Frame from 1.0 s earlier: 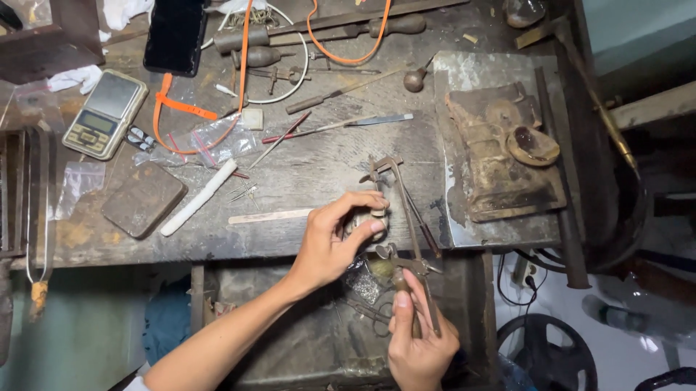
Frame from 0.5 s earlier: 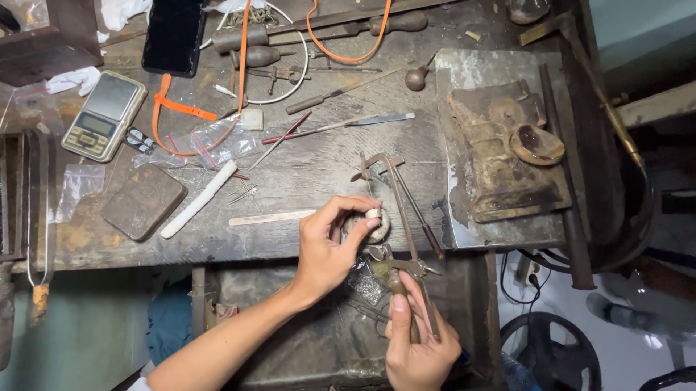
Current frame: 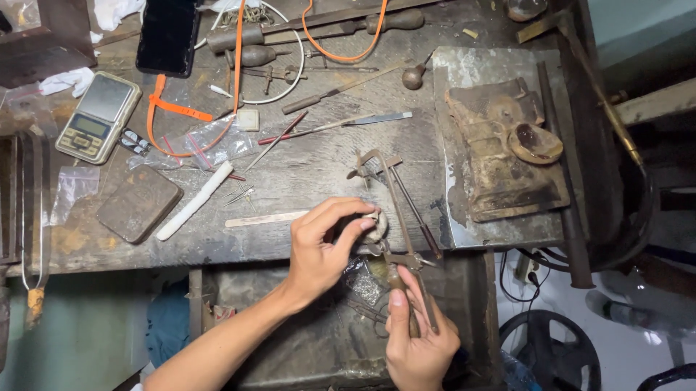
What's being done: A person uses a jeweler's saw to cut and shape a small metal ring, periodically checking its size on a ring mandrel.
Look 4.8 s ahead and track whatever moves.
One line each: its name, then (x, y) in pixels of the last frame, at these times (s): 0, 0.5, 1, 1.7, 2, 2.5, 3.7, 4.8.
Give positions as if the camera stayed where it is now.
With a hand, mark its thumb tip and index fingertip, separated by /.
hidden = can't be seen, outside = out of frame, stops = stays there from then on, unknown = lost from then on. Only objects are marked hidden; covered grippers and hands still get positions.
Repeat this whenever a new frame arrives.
jeweler's saw with wooden handle: (400, 255) (403, 252) (397, 251) (385, 252) (382, 255) (386, 262) (427, 214) (413, 175)
small metal ring: (372, 216) (377, 213) (376, 211) (376, 211) (376, 211) (375, 211) (350, 196) (370, 228)
left hand: (369, 219)/(373, 210) (373, 218)/(380, 203) (375, 215)/(376, 205) (372, 206)/(380, 203) (370, 205)/(377, 202) (369, 203)/(377, 199) (346, 195)/(354, 183) (371, 239)/(370, 218)
right hand: (397, 294)/(403, 271) (401, 291)/(407, 267) (401, 287)/(405, 270) (399, 288)/(402, 265) (398, 290)/(401, 266) (406, 295)/(406, 273) (455, 238)/(462, 221) (377, 230)/(375, 229)

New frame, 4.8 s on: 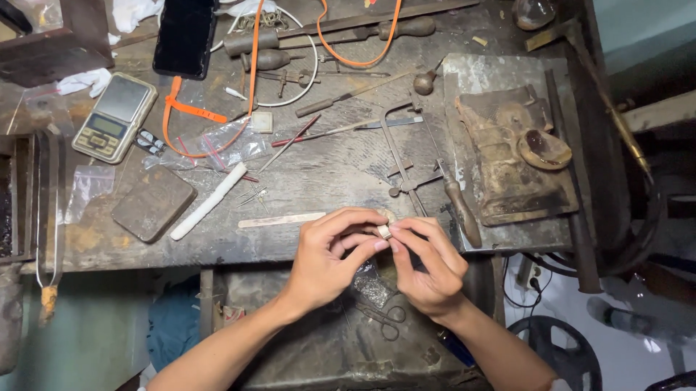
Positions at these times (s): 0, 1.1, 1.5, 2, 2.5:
small metal ring: (384, 231) (376, 239) (388, 242) (398, 195) (385, 204)
left hand: (384, 242)/(384, 222) (390, 252)/(382, 234) (391, 245)/(391, 233) (409, 206)/(397, 200) (392, 215)/(379, 212)
right hand: (390, 234)/(389, 232) (397, 246)/(400, 239) (399, 244)/(401, 233) (466, 218)/(476, 212) (469, 212)/(479, 206)

